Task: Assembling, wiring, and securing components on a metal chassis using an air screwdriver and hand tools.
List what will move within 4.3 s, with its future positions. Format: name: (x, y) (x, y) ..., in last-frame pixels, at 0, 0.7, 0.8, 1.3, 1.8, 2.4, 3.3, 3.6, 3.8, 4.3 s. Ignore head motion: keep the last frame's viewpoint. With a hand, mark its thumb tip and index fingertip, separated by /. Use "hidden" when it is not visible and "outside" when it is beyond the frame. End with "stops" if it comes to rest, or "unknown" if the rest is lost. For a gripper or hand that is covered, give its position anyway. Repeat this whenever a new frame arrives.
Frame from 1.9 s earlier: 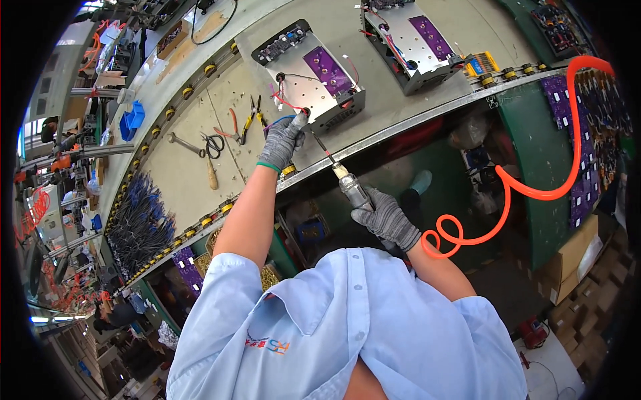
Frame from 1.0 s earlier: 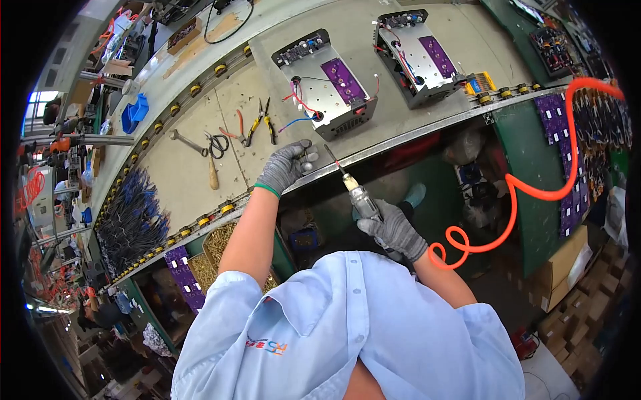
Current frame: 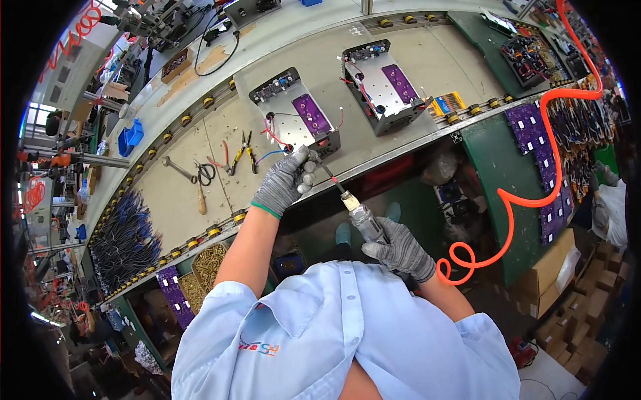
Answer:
silver air screwdriver with orange coiled hose: (371, 229) (377, 231) (375, 230) (371, 217) (378, 208) (364, 204) (368, 195) (371, 221) (367, 225) (416, 198)
left hand: (301, 148)/(312, 155) (322, 151)/(319, 162) (322, 152)/(323, 160) (310, 140)/(317, 154) (328, 109)/(317, 112) (330, 127)/(319, 123) (343, 104)/(330, 109) (355, 217)/(358, 202) (347, 230)/(347, 215) (387, 224)/(382, 189)
right hand: (366, 249)/(368, 230) (375, 246)/(370, 232) (378, 245)/(367, 233) (370, 234)/(368, 219) (372, 218)/(376, 208) (356, 215)/(362, 208) (358, 199)/(362, 201) (369, 233)/(368, 219) (368, 243)/(369, 219) (366, 224)/(369, 180)

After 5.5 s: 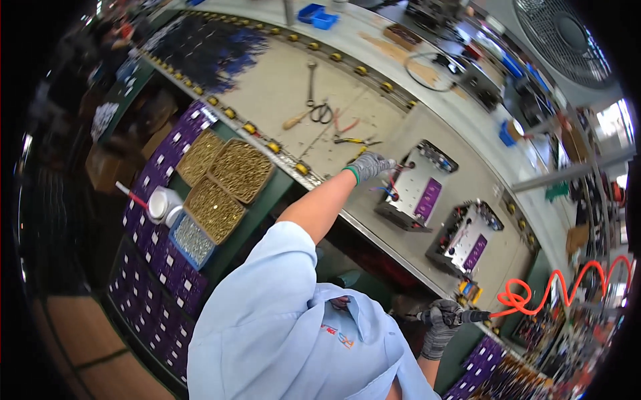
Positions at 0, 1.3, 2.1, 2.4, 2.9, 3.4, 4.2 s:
silver air screwdriver with orange coiled hose: (446, 316) (389, 234) (382, 232) (406, 240) (494, 257) (506, 258) (471, 182)
left hand: (390, 163)/(381, 166) (191, 222)/(192, 221) (188, 236)/(191, 232) (189, 215)/(194, 214) (362, 208)/(369, 218) (405, 208)/(402, 221) (396, 215)/(389, 206)
right hand: (434, 308)/(440, 304) (364, 231)/(370, 224) (362, 231)/(368, 224) (385, 237)/(391, 230) (499, 261)/(509, 238) (497, 259)/(511, 240) (453, 168)/(460, 163)

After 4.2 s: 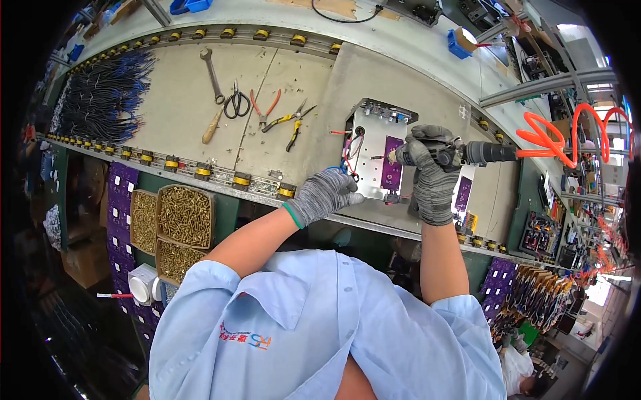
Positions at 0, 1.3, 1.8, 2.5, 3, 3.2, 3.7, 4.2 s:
silver air screwdriver with orange coiled hose: (444, 154) (445, 147) (454, 213) (483, 207) (437, 191) (426, 192) (411, 192) (504, 232)
left hand: (361, 201)/(350, 190) (324, 184)/(335, 175) (319, 164)/(328, 184) (368, 124)/(346, 134) (351, 141)/(343, 139) (346, 140)/(336, 140) (344, 149)/(332, 150) (296, 134)/(305, 127)
right hand: (415, 143)/(422, 131) (405, 140)/(415, 123) (443, 215)/(463, 183) (471, 200)/(488, 182) (411, 179)/(422, 167) (392, 183)/(402, 170) (371, 182)/(378, 171) (492, 219)/(505, 210)

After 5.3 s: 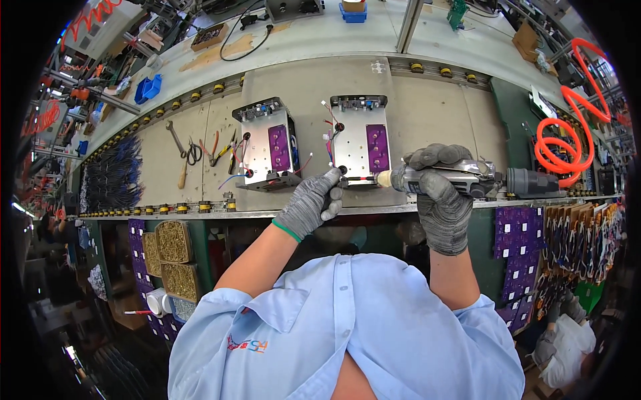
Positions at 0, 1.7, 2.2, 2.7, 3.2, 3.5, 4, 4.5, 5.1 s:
silver air screwdriver with orange coiled hose: (451, 180) (349, 104) (367, 118) (377, 99) (364, 98) (329, 124) (379, 168) (404, 170) (375, 140)
left hand: (334, 169)/(341, 182) (307, 181)/(320, 183) (196, 300)/(196, 301) (199, 304)/(200, 307) (175, 288)/(179, 290) (209, 202)/(219, 214) (296, 164)/(308, 179) (326, 170)/(328, 196) (283, 216)/(290, 228)
right hand: (429, 178)/(441, 153) (346, 121)/(343, 107) (361, 113)/(366, 102) (372, 100)/(376, 88) (363, 96)/(367, 83) (359, 124)/(373, 91) (404, 175)/(423, 146) (423, 177)/(437, 154) (365, 144)/(371, 130)

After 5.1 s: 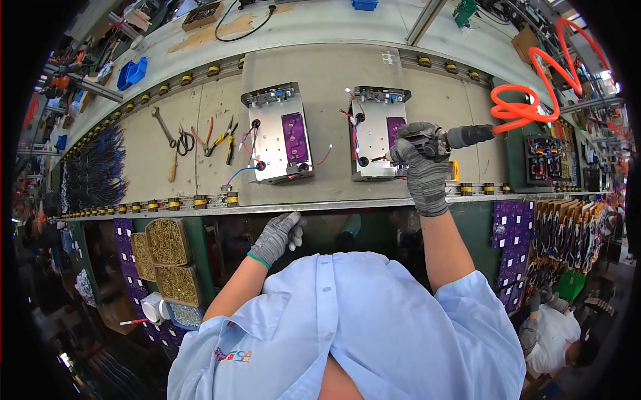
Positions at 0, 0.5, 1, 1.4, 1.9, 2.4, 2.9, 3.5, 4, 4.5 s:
silver air screwdriver with orange coiled hose: (431, 145) (404, 145) (381, 144) (419, 222) (441, 231) (436, 219) (438, 219) (438, 219) hidden hidden
purple circuit board with white square: (508, 288) (508, 288) (508, 288) (508, 288) (508, 288) (508, 288) (508, 288) (514, 325) (533, 327) (333, 168)
purple circuit board with white square: (508, 304) (508, 304) (508, 304) (508, 304) (508, 304) (508, 304) (508, 304) (515, 337) (557, 305) (389, 190)
left hand: (297, 212)/(304, 224) (299, 208)/(302, 218) (326, 201)/(325, 171) (370, 209)/(375, 179) (354, 234)/(352, 215) (324, 239)/(320, 227) (371, 242)/(368, 231) (406, 250)/(403, 238) (479, 248)/(484, 236) (348, 178)/(357, 162)
right hand: (401, 142)/(408, 129) (383, 143)/(389, 134) (372, 134)/(381, 123) (361, 201)/(395, 173) (416, 224)/(425, 215) (424, 211)/(425, 209) (461, 277)/(461, 278) (468, 325)/(466, 323) (498, 268)/(495, 256) (414, 188)/(415, 164)

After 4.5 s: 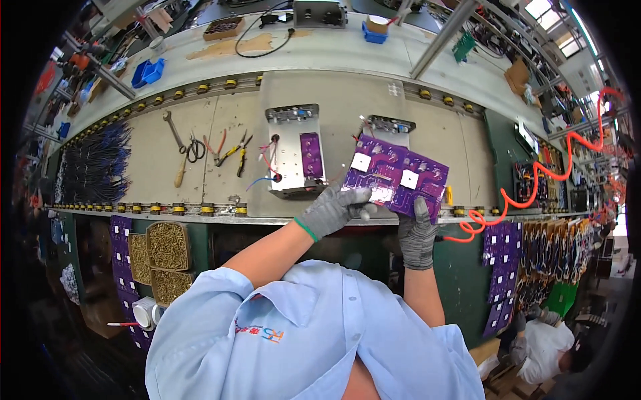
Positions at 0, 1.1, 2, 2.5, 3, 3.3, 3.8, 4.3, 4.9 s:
silver air screwdriver with orange coiled hose: hidden hidden hidden hidden (448, 238) (448, 235) (448, 236) (404, 230) (374, 196)
purple circuit board with white square: (375, 171) (330, 143) (298, 154) stops
purple circuit board with white square: (420, 187) (402, 176) (394, 161) (387, 164) stops
left hand: (365, 191)/(371, 179) (320, 178)/(323, 155) (260, 161)/(250, 146) (182, 243)/(174, 234) (179, 245)/(177, 242) (165, 241)/(167, 242) (137, 263)/(144, 263) (183, 279)/(175, 279) (160, 296)/(164, 295)
right hand: (421, 202)/(420, 183) (402, 188)/(415, 178) (387, 170)/(402, 153) (394, 184)/(405, 175) (437, 245)/(437, 248) (440, 242)/(441, 243) (435, 237)/(443, 236) (380, 243)/(383, 228) (350, 208)/(354, 191)

